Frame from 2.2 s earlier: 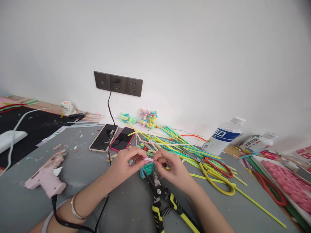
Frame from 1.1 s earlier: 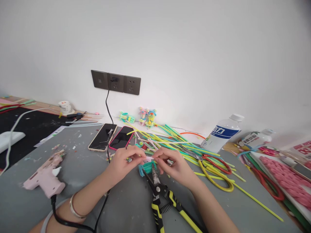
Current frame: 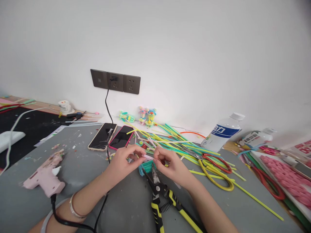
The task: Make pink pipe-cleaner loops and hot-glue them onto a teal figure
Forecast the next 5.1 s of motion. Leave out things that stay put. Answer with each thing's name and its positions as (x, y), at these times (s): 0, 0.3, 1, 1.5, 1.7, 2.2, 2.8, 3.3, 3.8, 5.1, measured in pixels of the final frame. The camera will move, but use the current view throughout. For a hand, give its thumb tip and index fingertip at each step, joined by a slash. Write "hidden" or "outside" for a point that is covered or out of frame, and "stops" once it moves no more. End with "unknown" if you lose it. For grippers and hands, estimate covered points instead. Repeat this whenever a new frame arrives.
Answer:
short folded pink pipe cleaner: (149, 157) (148, 157) (148, 160) (148, 159) (149, 161) (151, 181) (152, 183) (154, 152) (149, 155) (147, 173)
small pink pipe-cleaner loop: hidden hidden hidden hidden hidden hidden hidden (135, 151) (130, 167) hidden
left hand: (144, 157)/(145, 157) (145, 158)/(145, 159) (147, 160)/(145, 160) (147, 159)/(145, 163) (146, 160)/(145, 163) (151, 180)/(150, 182) (152, 182)/(151, 182) (138, 153)/(137, 156) (142, 152)/(140, 159) (149, 173)/(145, 178)
right hand: (153, 160)/(160, 165) (153, 161)/(158, 166) (151, 164)/(157, 168) (152, 160)/(153, 164) (151, 161)/(154, 165) (153, 182)/(155, 184) (154, 185)/(154, 187) (155, 155)/(156, 158) (152, 156)/(153, 160) (149, 173)/(146, 173)

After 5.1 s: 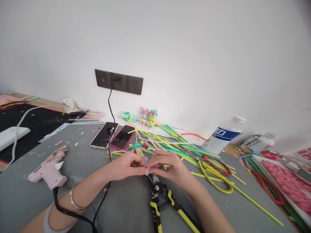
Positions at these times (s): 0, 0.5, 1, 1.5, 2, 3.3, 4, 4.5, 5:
short folded pink pipe cleaner: (147, 172) (149, 162) (148, 159) (147, 158) (145, 156) (152, 159) (157, 158) (156, 157) (159, 154)
left hand: (149, 172)/(145, 177) (150, 163)/(148, 163) (145, 158)/(145, 162) (149, 160)/(147, 162) (150, 156)/(146, 159) (153, 171)/(146, 170) (152, 159)/(147, 161) (152, 166)/(148, 169) (152, 160)/(152, 164)
right hand: (149, 171)/(145, 171) (150, 159)/(152, 164) (150, 159)/(149, 163) (150, 160)/(155, 166) (148, 161)/(150, 163) (152, 158)/(152, 162) (149, 162)/(150, 165) (149, 162)/(151, 166) (151, 157)/(153, 161)

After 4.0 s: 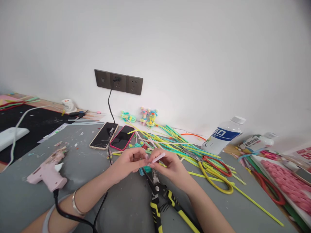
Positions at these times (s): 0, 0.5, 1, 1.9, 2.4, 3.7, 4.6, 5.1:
short folded pink pipe cleaner: (157, 159) (156, 158) (159, 155) (159, 156) (159, 158) (145, 156) (153, 170) (154, 166)
left hand: (152, 160)/(147, 162) (152, 167)/(148, 170) (152, 161)/(152, 165) (148, 162)/(147, 168) (149, 157)/(147, 162) (147, 154)/(144, 157) (150, 176)/(142, 164) (152, 169)/(148, 169)
right hand: (149, 163)/(150, 165) (149, 163)/(151, 166) (151, 158)/(153, 161) (151, 158)/(153, 162) (154, 157)/(156, 162) (148, 165)/(150, 170) (149, 178)/(146, 171) (150, 167)/(151, 170)

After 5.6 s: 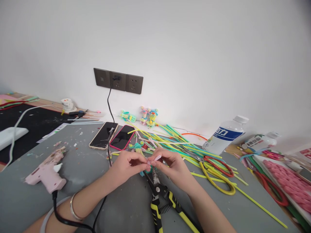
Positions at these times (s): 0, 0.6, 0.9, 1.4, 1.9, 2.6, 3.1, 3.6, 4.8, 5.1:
short folded pink pipe cleaner: (154, 161) (154, 160) (154, 159) (148, 158) (146, 157) (144, 155) (148, 174) (151, 175) (147, 167) (147, 166)
left hand: (149, 166)/(149, 170) (152, 166)/(150, 173) (152, 164)/(149, 173) (150, 155)/(147, 159) (149, 159)/(146, 160) (149, 157)/(142, 159) (153, 184)/(146, 180) (153, 183)/(150, 181) (146, 165)/(143, 173) (145, 165)/(143, 170)
right hand: (150, 160)/(152, 166) (152, 159)/(151, 167) (153, 157)/(152, 165) (152, 163)/(154, 168) (151, 163)/(151, 170) (151, 162)/(153, 168) (150, 179)/(151, 175) (150, 180)/(147, 178) (149, 164)/(149, 168) (150, 163)/(150, 167)

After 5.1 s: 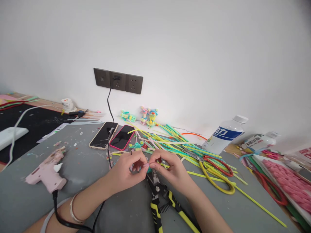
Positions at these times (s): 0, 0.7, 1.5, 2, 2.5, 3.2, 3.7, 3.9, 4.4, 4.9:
short folded pink pipe cleaner: (147, 166) (142, 146) (147, 156) (145, 158) (145, 155) (145, 158) (144, 158) (145, 158) (146, 156) (147, 157)
long pink pipe cleaner: hidden (153, 145) (152, 153) (152, 154) (157, 147) (167, 153) (167, 157) (167, 157) (169, 154) (170, 155)
left hand: (145, 165)/(143, 170) (144, 147)/(143, 152) (146, 157)/(147, 157) (144, 156)/(146, 154) (145, 156)/(146, 156) (145, 154)/(145, 154) (145, 156)/(146, 154) (144, 154)/(146, 155) (145, 157)/(147, 155) (147, 160)/(149, 155)
right hand: (150, 162)/(149, 167) (158, 151)/(157, 151) (155, 151)/(150, 153) (154, 155)/(158, 160) (159, 147)/(165, 155) (156, 151)/(160, 155) (152, 155)/(157, 157) (152, 156)/(156, 157) (151, 156)/(154, 157) (153, 155)/(153, 157)

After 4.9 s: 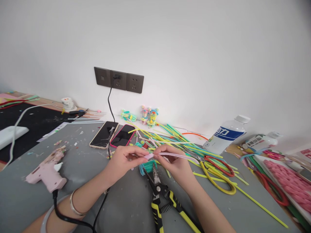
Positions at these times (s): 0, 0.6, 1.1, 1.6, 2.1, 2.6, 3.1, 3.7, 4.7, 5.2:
short folded pink pipe cleaner: (148, 157) (148, 155) (148, 155) (148, 156) (149, 156) (150, 158) (151, 159) (152, 161) (148, 155) (142, 156)
long pink pipe cleaner: (171, 155) (172, 155) (172, 155) (174, 155) (176, 160) (177, 165) (177, 174) (176, 178) (160, 172) (170, 172)
left hand: (148, 159)/(150, 155) (146, 159)/(149, 152) (147, 158)/(150, 154) (148, 159)/(149, 156) (148, 159)/(149, 157) (150, 160)/(151, 159) (150, 162)/(152, 160) (152, 164)/(152, 163) (147, 154)/(148, 154) (142, 153)/(142, 156)
right hand: (154, 155)/(154, 156) (156, 154)/(156, 156) (155, 154)/(156, 156) (157, 154)/(157, 156) (158, 155)/(159, 159) (159, 155)/(160, 161) (161, 157)/(163, 166) (162, 158)/(166, 168) (154, 157)/(157, 164) (159, 154)/(162, 162)

